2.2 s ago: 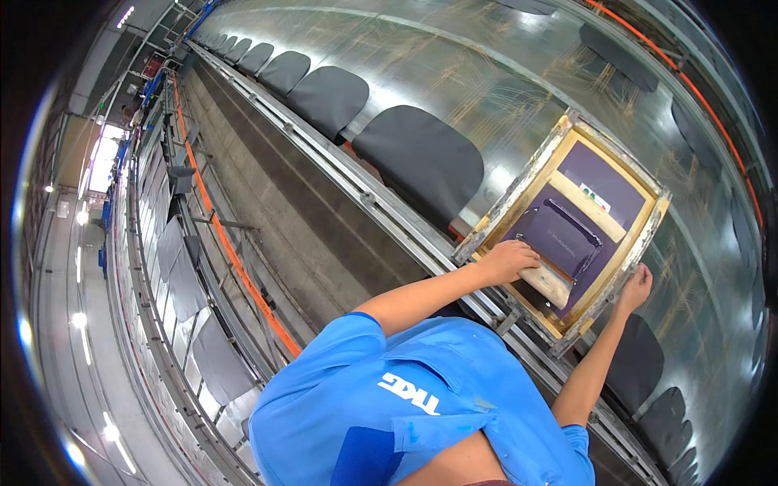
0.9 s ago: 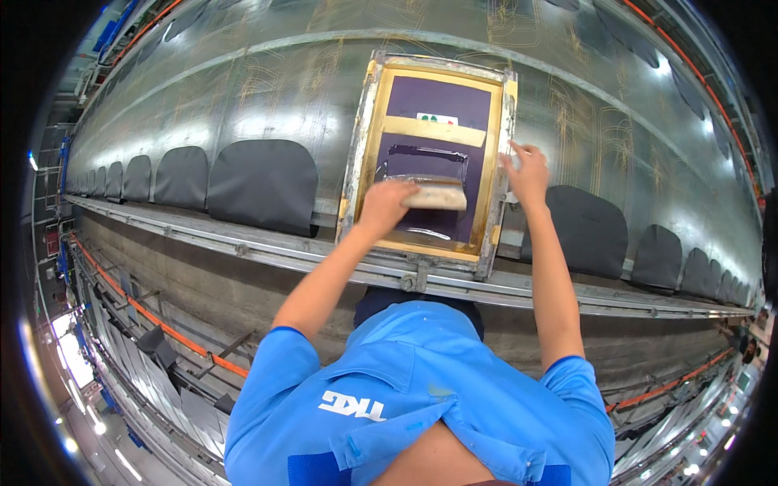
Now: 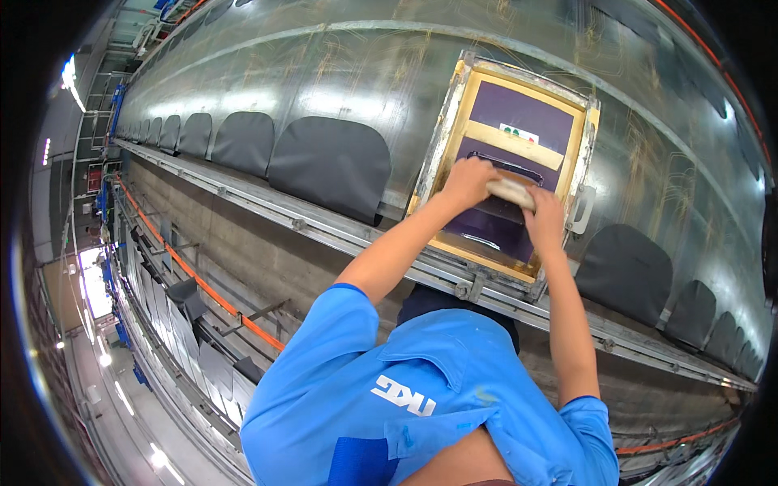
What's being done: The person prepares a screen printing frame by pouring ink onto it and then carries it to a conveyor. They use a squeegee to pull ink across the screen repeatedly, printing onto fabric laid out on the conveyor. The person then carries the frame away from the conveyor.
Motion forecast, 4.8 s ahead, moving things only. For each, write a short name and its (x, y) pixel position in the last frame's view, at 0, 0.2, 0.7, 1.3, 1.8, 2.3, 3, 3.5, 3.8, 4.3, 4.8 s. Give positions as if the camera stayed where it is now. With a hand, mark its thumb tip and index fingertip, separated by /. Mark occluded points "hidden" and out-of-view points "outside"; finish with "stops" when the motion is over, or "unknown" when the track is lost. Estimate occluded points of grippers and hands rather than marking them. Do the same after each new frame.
screen printing frame: (508, 170) (508, 170) (509, 169) (399, 130) (385, 130) (373, 130) (373, 130) (386, 133) (386, 134) (342, 113) (338, 119)
wooden squeegee: (507, 191) (498, 229) (498, 230) (380, 188) (348, 197) (370, 130) (377, 143) (363, 184) (358, 189) (315, 180) (299, 201)
left hand: (483, 190)/(497, 182) (472, 228)/(487, 219) (473, 229)/(490, 216) (358, 198)/(367, 179) (327, 205)/(339, 190) (348, 133)/(363, 123) (355, 142)/(367, 132) (341, 185)/(354, 174) (337, 197)/(348, 180) (297, 192)/(305, 172) (283, 206)/(293, 191)
right hand: (527, 212)/(530, 191) (512, 248)/(519, 226) (596, 174)/(598, 173) (482, 119)/(485, 119) (461, 124)/(466, 125) (380, 143)/(393, 123) (399, 161)/(397, 140) (466, 137)/(481, 132) (471, 117)/(478, 114) (419, 103)/(426, 103) (410, 110)/(417, 107)

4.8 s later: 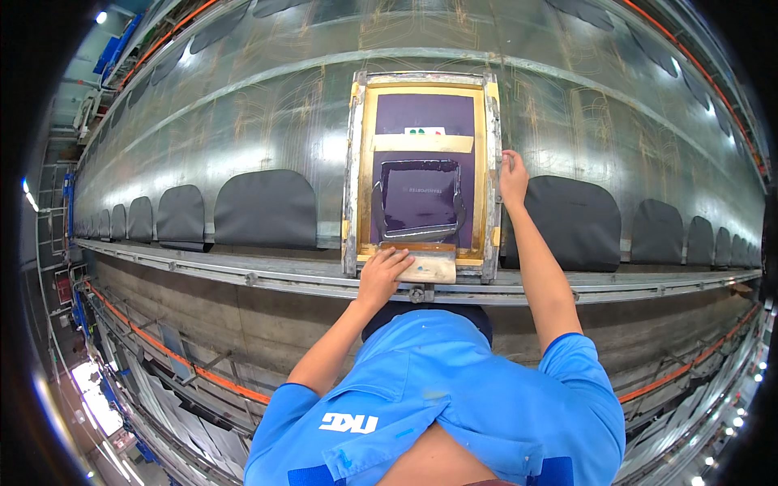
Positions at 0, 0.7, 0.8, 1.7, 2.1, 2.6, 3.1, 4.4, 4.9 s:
screen printing frame: (423, 174) (417, 169) (417, 169) (418, 176) (406, 166) (289, 174) (293, 182) (277, 182) (299, 177)
wooden squeegee: (419, 265) (415, 221) (417, 226) (424, 226) (401, 233) (284, 233) (281, 249) (282, 225) (280, 228)
left hand: (397, 276)/(412, 256) (393, 227)/(405, 211) (395, 230)/(407, 215) (400, 233)/(412, 217) (378, 245)/(388, 224) (271, 248)/(274, 228) (269, 258)/(274, 242) (268, 232)/(274, 221) (270, 241)/(271, 224)
right hand: (505, 155)/(505, 152) (439, 238)/(435, 215) (443, 240)/(437, 218) (494, 151)/(502, 142) (493, 132)/(494, 135) (348, 148)/(351, 147) (347, 157)/(353, 155) (300, 234)/(298, 217) (351, 144)/(358, 142)

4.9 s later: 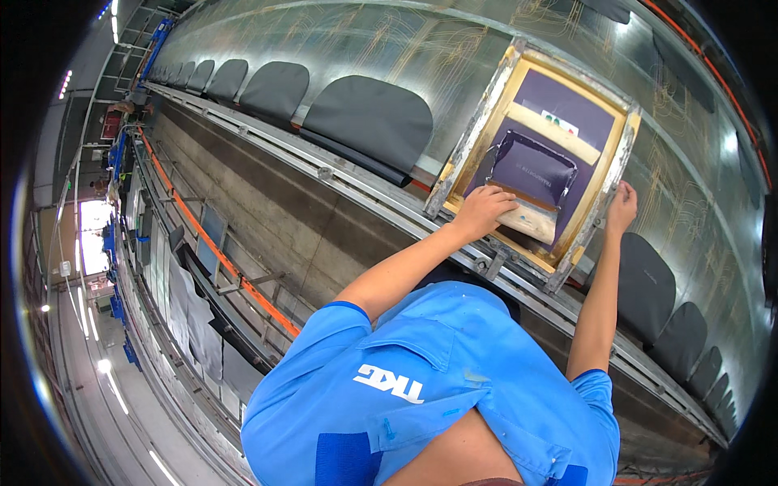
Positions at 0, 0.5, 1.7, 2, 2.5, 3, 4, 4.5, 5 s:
screen printing frame: (539, 162) (533, 155) (535, 162) (535, 162) (535, 162) (531, 159) (423, 99) stops
wooden squeegee: (523, 216) (520, 217) (543, 167) (520, 205) (522, 202) (518, 212) (382, 156) (407, 117) (398, 139)
left hand: (496, 220)/(516, 205) (492, 224)/(511, 209) (516, 160)/(534, 154) (494, 196)/(514, 189) (499, 191)/(517, 188) (493, 211)/(514, 201) (360, 162)/(376, 145) (381, 117)/(402, 104) (375, 138)/(394, 128)
right hand: (621, 184)/(621, 182) (618, 181)/(616, 179) (555, 190)/(564, 174) (535, 228)/(543, 207) (533, 228)/(542, 210) (612, 186)/(612, 185) (503, 114)/(506, 114) (461, 111)/(482, 101) (416, 166)/(423, 142)

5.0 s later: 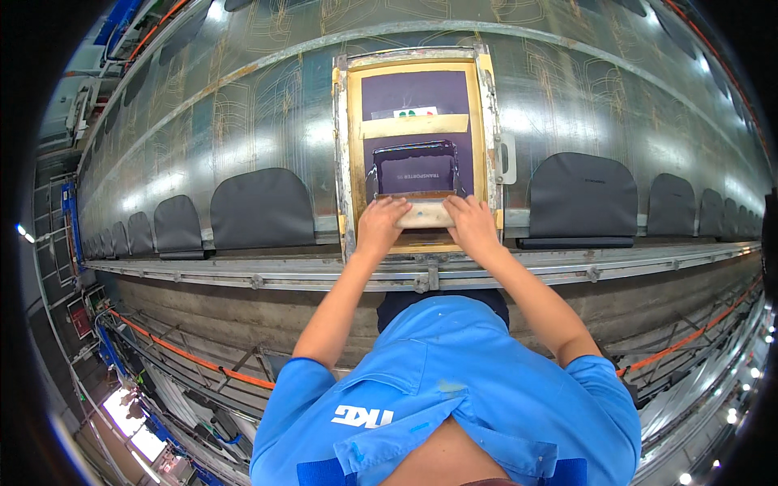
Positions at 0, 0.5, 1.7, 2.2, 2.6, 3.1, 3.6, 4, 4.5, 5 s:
screen printing frame: (417, 152) (417, 152) (288, 165) (279, 175) (264, 176) (264, 176) (264, 176) (292, 171) (283, 167) (289, 173)
wooden squeegee: (421, 213) (425, 208) (293, 232) (279, 257) (266, 181) (262, 189) (277, 223) (281, 227) (284, 225) (287, 238)
left hand: (395, 223)/(409, 205) (401, 214)/(411, 200) (281, 249)/(281, 227) (268, 269)/(270, 251) (252, 193)/(256, 178) (252, 200)/(254, 183) (263, 230)/(266, 219) (270, 240)/(270, 222) (273, 243)/(274, 225) (275, 249)/(278, 233)
right hand: (453, 227)/(447, 202) (450, 223)/(448, 201) (351, 135)/(355, 132) (334, 146)/(340, 142) (278, 191)/(280, 167) (280, 197)/(272, 179) (286, 224)/(294, 206) (345, 129)/(351, 123) (334, 138)/(336, 134) (340, 152)/(341, 148)

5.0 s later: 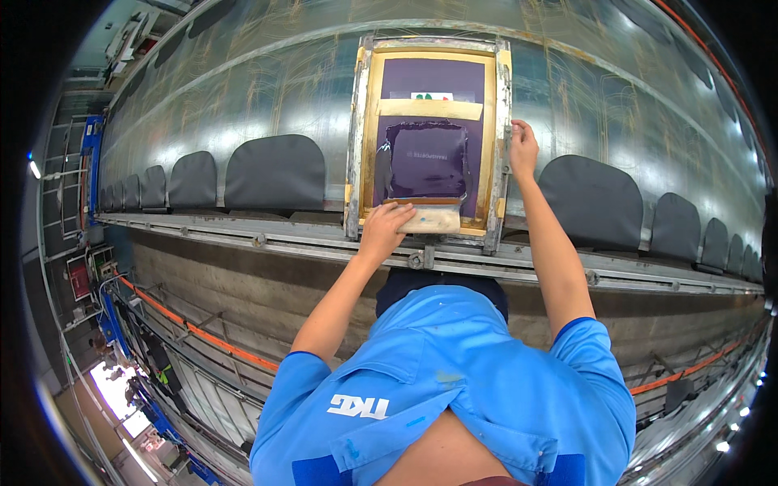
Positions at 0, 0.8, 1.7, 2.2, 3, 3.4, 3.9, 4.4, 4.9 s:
wooden squeegee: (424, 217) (427, 176) (428, 185) (430, 200) (418, 226) (429, 153) (430, 162) (424, 194) (423, 197)
left hand: (400, 230)/(414, 208) (404, 181)/(418, 163) (407, 195)/(419, 175) (405, 215)/(418, 190) (394, 239)/(412, 217) (403, 160)/(417, 144) (407, 169)/(421, 154) (401, 199)/(413, 185) (399, 210)/(410, 189)
right hand: (515, 126)/(513, 123) (453, 190)/(450, 170) (493, 152)/(502, 141) (517, 111)/(516, 110) (510, 138)/(510, 135) (454, 155)/(460, 132) (457, 176)/(453, 154) (443, 201)/(451, 178) (509, 123)/(509, 124)

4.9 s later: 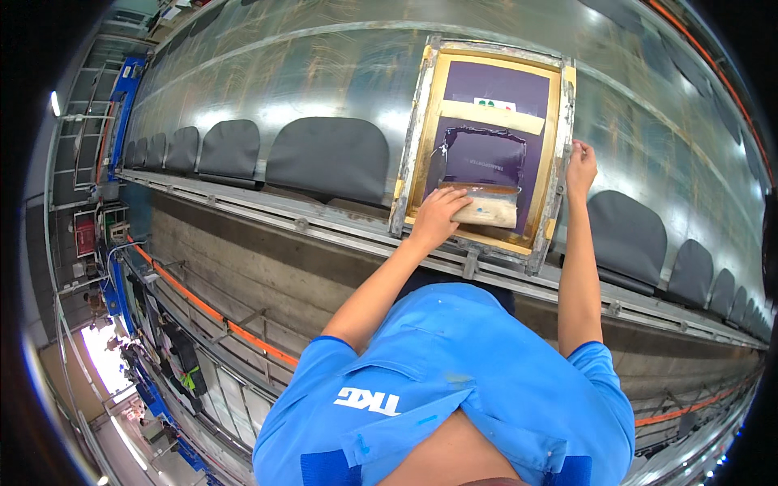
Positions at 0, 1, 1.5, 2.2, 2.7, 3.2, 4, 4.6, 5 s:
screen printing frame: (486, 149) (359, 134) (352, 127) (352, 127) (364, 134) (346, 126) (350, 133) stops
wooden squeegee: (481, 209) (339, 186) (341, 171) (341, 176) (340, 178) (339, 174) (334, 169) (340, 166) (343, 163)
left hand: (454, 220)/(470, 199) (318, 193)/(331, 176) (322, 175)/(333, 160) (322, 179)/(334, 167) (321, 188)/(330, 170) (321, 186)/(329, 169) (314, 176)/(325, 163) (323, 168)/(333, 157) (328, 165)/(337, 155)
right hand: (574, 143)/(573, 143) (424, 121)/(434, 117) (360, 188)/(359, 163) (354, 190)/(361, 166) (434, 109)/(440, 110) (408, 118)/(412, 117) (390, 133)/(401, 128) (354, 179)/(354, 162) (358, 177)/(358, 161)

